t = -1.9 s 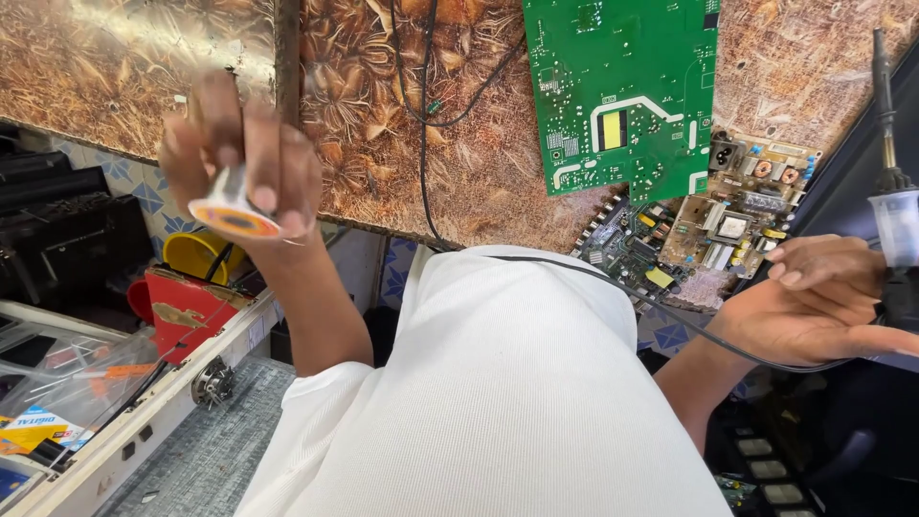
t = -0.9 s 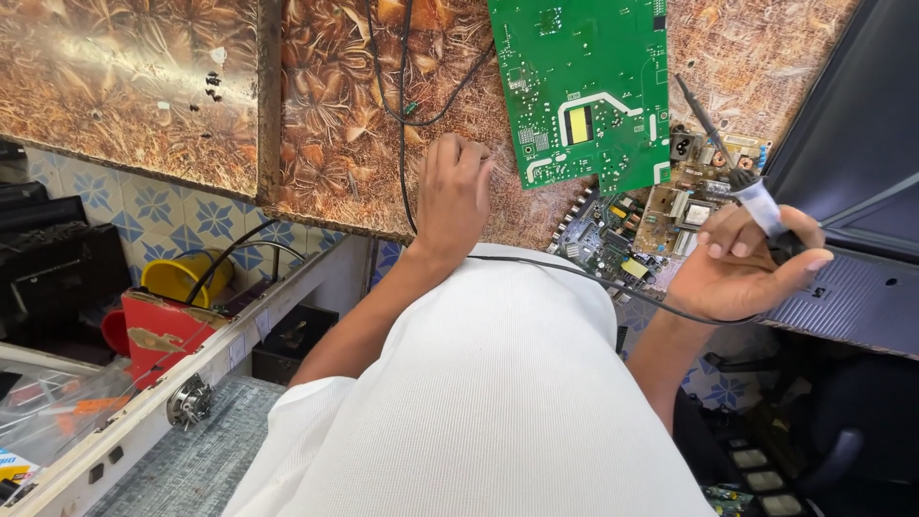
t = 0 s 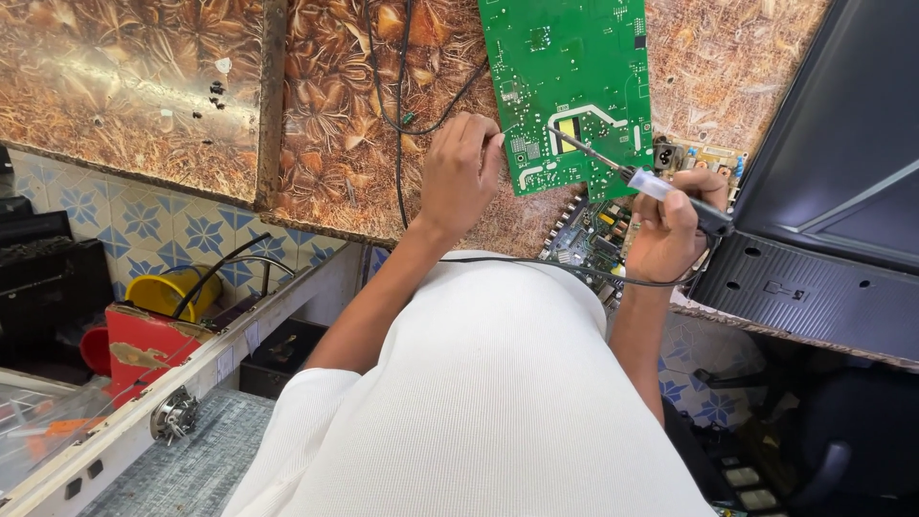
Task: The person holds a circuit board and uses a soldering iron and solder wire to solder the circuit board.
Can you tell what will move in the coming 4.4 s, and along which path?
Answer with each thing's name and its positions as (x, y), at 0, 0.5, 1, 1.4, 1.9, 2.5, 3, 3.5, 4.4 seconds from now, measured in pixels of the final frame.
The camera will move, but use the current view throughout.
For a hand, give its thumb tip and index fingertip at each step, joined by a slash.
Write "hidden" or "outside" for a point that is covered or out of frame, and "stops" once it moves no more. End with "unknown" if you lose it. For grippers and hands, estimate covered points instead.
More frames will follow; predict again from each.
soldering iron: (643, 181) (620, 178) (612, 178) (611, 181) (608, 184) (601, 197) (588, 209) (578, 213) (610, 188)
right hand: (676, 189)/(682, 180) (641, 198)/(651, 197) (631, 200)/(641, 199) (627, 199)/(633, 198) (623, 206)/(634, 206) (605, 218)/(612, 221) (590, 229)/(585, 245) (581, 235)/(567, 253) (636, 208)/(629, 204)

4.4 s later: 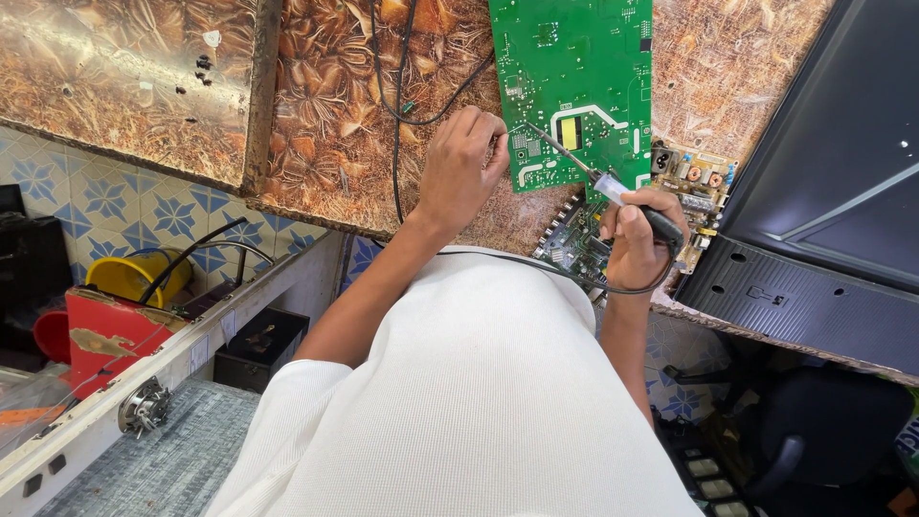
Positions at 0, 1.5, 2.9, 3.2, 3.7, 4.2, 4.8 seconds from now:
soldering iron: (606, 185) (597, 195) (596, 199) (593, 201) (590, 204) stops
right hand: (630, 207)/(624, 202) (615, 226)/(605, 227) (615, 229)/(600, 229) (608, 234)/(597, 230) (598, 237)/(589, 233) stops

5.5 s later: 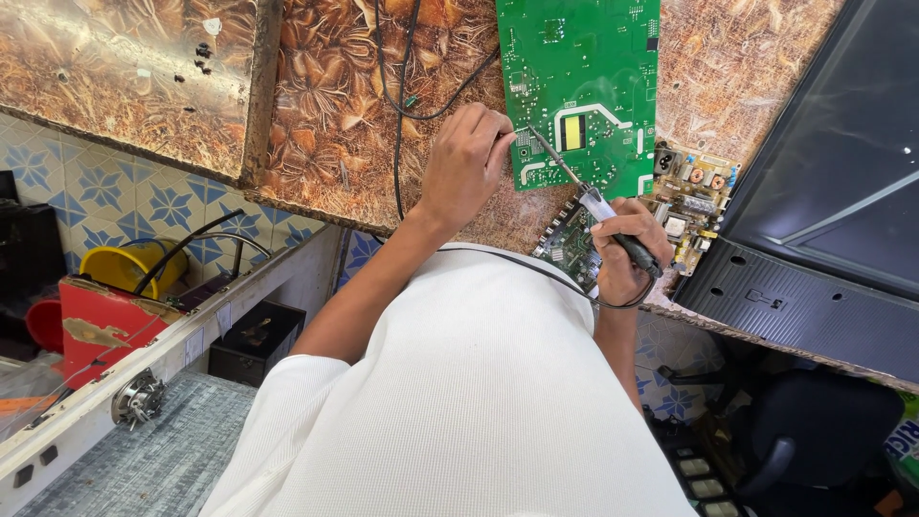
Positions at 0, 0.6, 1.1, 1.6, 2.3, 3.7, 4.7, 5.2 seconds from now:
soldering iron: (596, 205) (596, 203) (598, 200) (597, 201) (595, 205) (587, 206) (570, 219) (570, 218)
right hand: (604, 238)/(595, 235) (604, 237)/(596, 234) (613, 230)/(609, 232) (608, 233)/(603, 233) (601, 235)/(592, 232) (593, 231)/(587, 235) (575, 247)/(556, 256) (577, 248)/(554, 256)

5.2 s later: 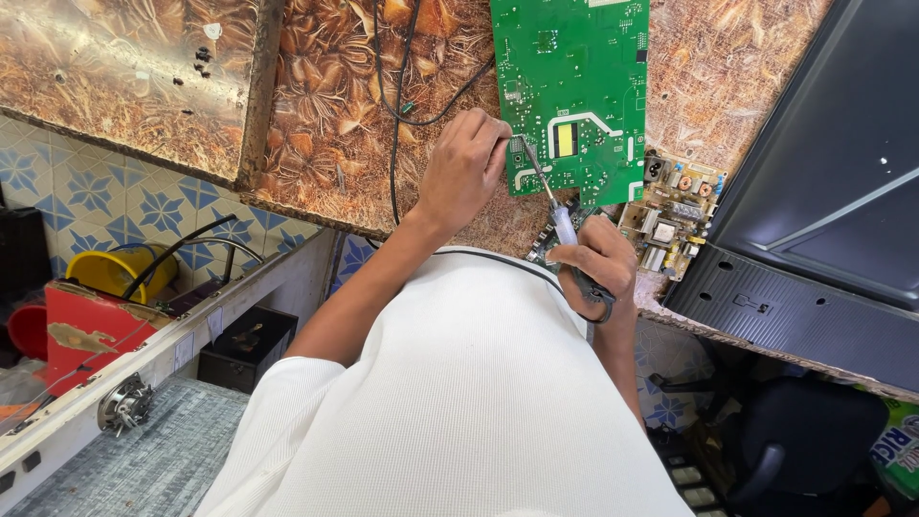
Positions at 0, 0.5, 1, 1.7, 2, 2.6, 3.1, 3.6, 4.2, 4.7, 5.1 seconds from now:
soldering iron: (563, 221) (564, 221) (565, 221) (592, 204) stops
right hand: (569, 250)/(547, 258) (566, 251)/(548, 257) (569, 250)/(549, 257) (597, 230)/(597, 234) (597, 227)/(602, 235) (595, 226)/(600, 236) stops

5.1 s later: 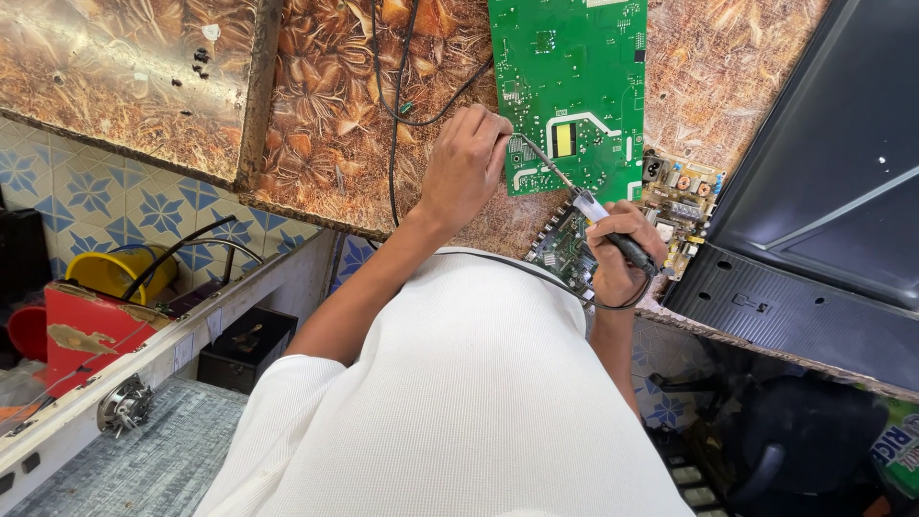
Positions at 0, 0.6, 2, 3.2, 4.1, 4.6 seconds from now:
green circuit board: (569, 89) (569, 89) (553, 88) (546, 114) (551, 121) (551, 119)
soldering iron: (589, 205) (605, 202) (674, 167) (681, 196) (672, 245) (641, 245)
spool of solder wire: hidden (467, 210) hidden hidden hidden (415, 241)
left hand: (503, 137)/(508, 138) (467, 146)/(474, 145) (481, 162)/(467, 124) (482, 158)/(495, 140) (489, 165)/(506, 143) (495, 169)/(512, 143)
right hand: (593, 233)/(596, 240) (608, 234)/(606, 237) (576, 191)/(650, 162) (594, 216)/(652, 184) (606, 264)/(617, 262) (592, 270)/(586, 253)

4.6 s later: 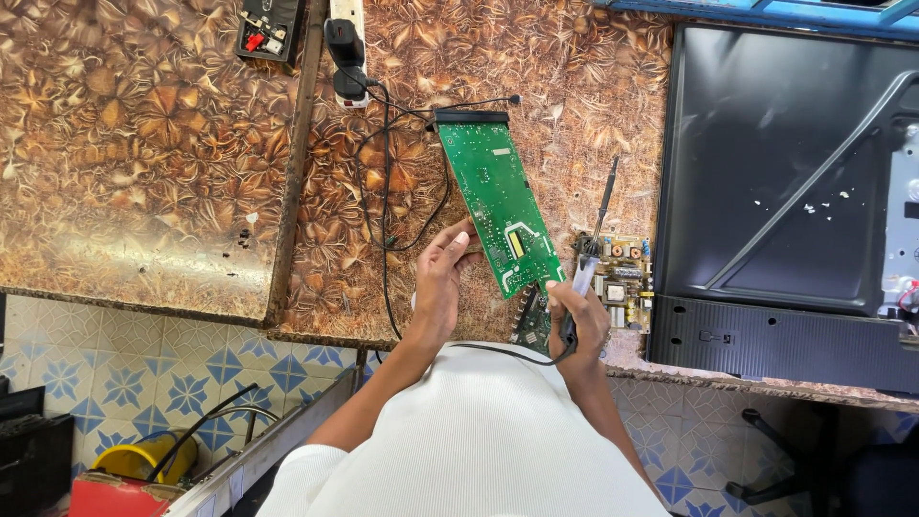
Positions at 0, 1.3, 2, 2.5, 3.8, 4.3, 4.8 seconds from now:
soldering iron: (586, 269) (568, 280) (561, 279) (556, 278) (574, 274) (582, 278) (576, 274)
left hand: (463, 237)/(473, 221) (470, 243)/(479, 222) (471, 247)/(475, 222) (473, 246)/(476, 223) (488, 255)/(489, 227) (491, 258)/(492, 228) (488, 247)/(492, 221)
right hand: (557, 298)/(548, 285) (520, 312)/(532, 306) (517, 309)/(526, 302) (514, 308)/(518, 301) (527, 309)/(542, 297) (530, 312)/(548, 303) (529, 305)/(543, 292)

